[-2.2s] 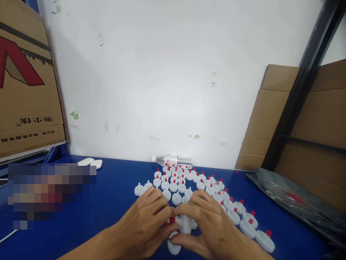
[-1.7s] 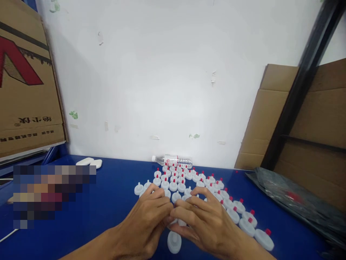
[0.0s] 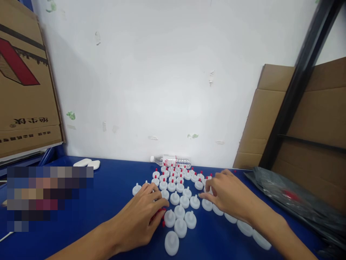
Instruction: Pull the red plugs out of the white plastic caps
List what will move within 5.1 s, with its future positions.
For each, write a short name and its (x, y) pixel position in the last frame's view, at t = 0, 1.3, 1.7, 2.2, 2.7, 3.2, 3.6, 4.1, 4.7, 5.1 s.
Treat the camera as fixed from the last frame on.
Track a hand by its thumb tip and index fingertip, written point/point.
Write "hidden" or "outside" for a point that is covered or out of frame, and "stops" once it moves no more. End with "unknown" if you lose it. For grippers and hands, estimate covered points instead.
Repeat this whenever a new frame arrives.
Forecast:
white plastic cap: (207, 204) (179, 215) (176, 210) (203, 172) (204, 206) (201, 217) stops
white plastic cap: (218, 210) (218, 210) (218, 210) (218, 210) (217, 209) (217, 208) (217, 210) (204, 204) (199, 184) (180, 211)
small red plug: hidden hidden hidden hidden hidden (220, 202) (220, 205) (206, 199) (202, 180) hidden
left hand: (162, 210)/(166, 215) (169, 209)/(169, 210) (166, 206)/(165, 223) (162, 210)/(155, 224) (160, 216)/(162, 220) (159, 218)/(161, 222) (160, 214)/(163, 218) (161, 201)/(165, 209) (160, 201)/(166, 209) (168, 213)/(171, 209)
right hand: (202, 193)/(209, 193) (174, 223)/(172, 209) (175, 215)/(171, 209) (204, 174)/(201, 171) (200, 200)/(204, 201) (219, 212)/(216, 203) (219, 212)/(217, 206) (209, 187)/(204, 187) (200, 189)/(199, 181) (177, 221)/(176, 206)

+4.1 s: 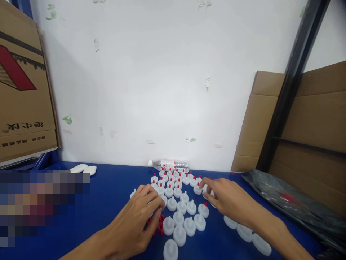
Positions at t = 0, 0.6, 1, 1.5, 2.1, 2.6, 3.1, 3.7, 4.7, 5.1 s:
white plastic cap: (203, 210) (198, 189) (179, 218) (175, 224) (192, 198) (189, 212) (191, 218) stops
white plastic cap: (230, 222) (230, 222) hidden hidden hidden hidden hidden hidden (227, 221) (218, 219)
small red plug: (205, 204) (201, 185) hidden hidden hidden hidden hidden hidden hidden hidden
small red plug: hidden hidden hidden hidden hidden hidden hidden hidden (229, 213) (220, 212)
left hand: (159, 208)/(164, 216) (159, 208)/(164, 216) (167, 221)/(170, 216) (165, 214)/(161, 233) (162, 218)/(160, 230) (162, 219)/(164, 226) (162, 218)/(163, 226) (162, 221)/(164, 226) (161, 218)/(165, 222) (160, 211)/(166, 216)
right hand: (208, 192)/(203, 192) (199, 194)/(198, 186) (176, 228)/(175, 213) (174, 231)/(173, 221) (188, 202)/(188, 198) (188, 209)/(188, 211) (190, 210)/(194, 216) (191, 215)/(193, 210) (236, 223)/(227, 218) (222, 222)/(216, 215)

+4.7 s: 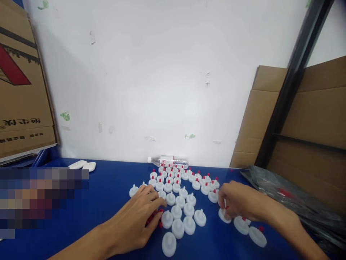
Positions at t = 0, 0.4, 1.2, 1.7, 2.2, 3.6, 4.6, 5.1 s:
white plastic cap: (225, 214) (216, 212) (189, 189) (177, 227) (192, 185) (201, 205) stops
white plastic cap: (196, 185) (196, 185) (196, 185) (196, 185) hidden (195, 186) (177, 223) (191, 180)
small red plug: (227, 207) (218, 206) (188, 181) hidden hidden hidden hidden hidden
left hand: (160, 212)/(164, 216) (159, 206)/(165, 210) (161, 204)/(166, 204) (166, 221)/(165, 234) (150, 187)/(144, 214) (158, 211)/(167, 210) (166, 214)/(167, 217) (162, 207)/(160, 219)
right hand: (233, 216)/(225, 212) (219, 215)/(214, 209) (190, 193)/(188, 186) (173, 231)/(176, 225) (192, 188)/(186, 183) (191, 190)/(192, 187) (174, 226)/(175, 226) (192, 184)/(186, 181)

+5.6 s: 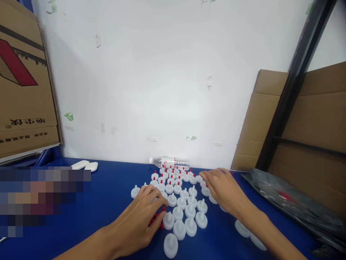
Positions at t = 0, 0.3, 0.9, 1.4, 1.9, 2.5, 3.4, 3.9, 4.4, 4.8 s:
white plastic cap: (205, 191) (205, 191) (202, 181) (180, 207) (175, 218) (203, 178) hidden hidden (200, 196) (200, 196)
small red plug: (207, 185) (207, 185) (203, 179) (176, 209) hidden hidden hidden hidden hidden hidden
left hand: (162, 211)/(169, 211) (161, 206)/(169, 205) (161, 206)/(170, 200) (172, 222)/(166, 219) (166, 212)/(164, 228) (165, 208)/(161, 221) (163, 212)/(168, 213) (162, 205)/(167, 207) (162, 205)/(167, 210) (161, 205)/(166, 211)
right hand: (203, 176)/(202, 183) (205, 191)/(206, 187) (202, 185)/(199, 181) (178, 212)/(172, 202) (173, 224)/(170, 213) (200, 177)/(198, 176) (184, 198)/(177, 187) (182, 200)/(176, 189) (207, 180)/(212, 185) (210, 197)/(213, 198)

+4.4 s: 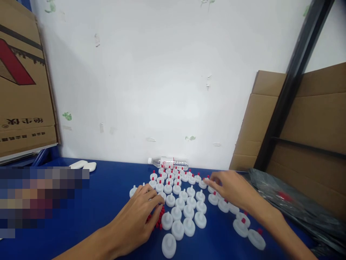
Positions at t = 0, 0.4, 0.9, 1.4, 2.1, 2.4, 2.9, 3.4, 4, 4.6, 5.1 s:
white plastic cap: (214, 199) (208, 197) (188, 193) (176, 223) (204, 183) (198, 188) stops
white plastic cap: (203, 184) (203, 184) (203, 184) (203, 184) (203, 184) (203, 183) (203, 178) (178, 227) (204, 177) (208, 195) (207, 196)
small red plug: (215, 193) (210, 192) (181, 195) hidden hidden hidden hidden hidden hidden hidden hidden
left hand: (160, 205)/(165, 211) (160, 205)/(165, 211) (163, 208)/(167, 204) (165, 216)/(165, 230) (163, 207)/(166, 218) (162, 207)/(167, 211) (160, 201)/(167, 200) (166, 221)/(161, 235) (152, 193)/(146, 211) (161, 204)/(165, 214) (160, 208)/(169, 205)
right hand: (205, 180)/(211, 185) (209, 197)/(211, 198) (186, 199)/(184, 189) (170, 236)/(170, 224) (201, 180)/(200, 181) (201, 177)/(200, 177) (198, 176)/(199, 175) (170, 231)/(174, 230) (200, 177)/(198, 178) (204, 186)/(205, 191) (208, 182)/(212, 189)

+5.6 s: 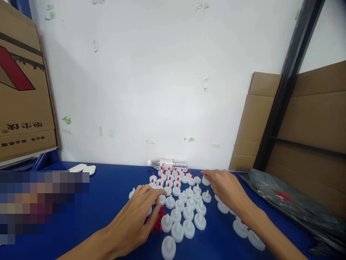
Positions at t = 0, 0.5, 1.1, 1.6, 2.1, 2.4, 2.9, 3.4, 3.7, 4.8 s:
white plastic cap: (207, 174) (176, 215) (171, 222) (207, 171) (202, 187) stops
white plastic cap: (215, 186) (215, 186) (215, 186) (215, 186) (214, 186) (214, 186) (199, 179) (173, 222) (173, 216) (213, 186)
left hand: (158, 205)/(167, 197) (165, 229)/(165, 237) (163, 216)/(162, 229) (163, 211)/(158, 225) (159, 209)/(168, 211) (160, 208)/(166, 212) (159, 205)/(167, 206) (163, 216)/(165, 225) (159, 211)/(159, 226) (160, 211)/(163, 214)
right hand: (208, 175)/(202, 176) (173, 226)/(152, 227) (171, 228)/(168, 227) (205, 172)/(201, 170) (207, 176)/(211, 185) (210, 178)/(214, 183) (197, 180)/(193, 175) (171, 227)/(167, 226) (178, 216)/(173, 216) (216, 193)/(221, 194)

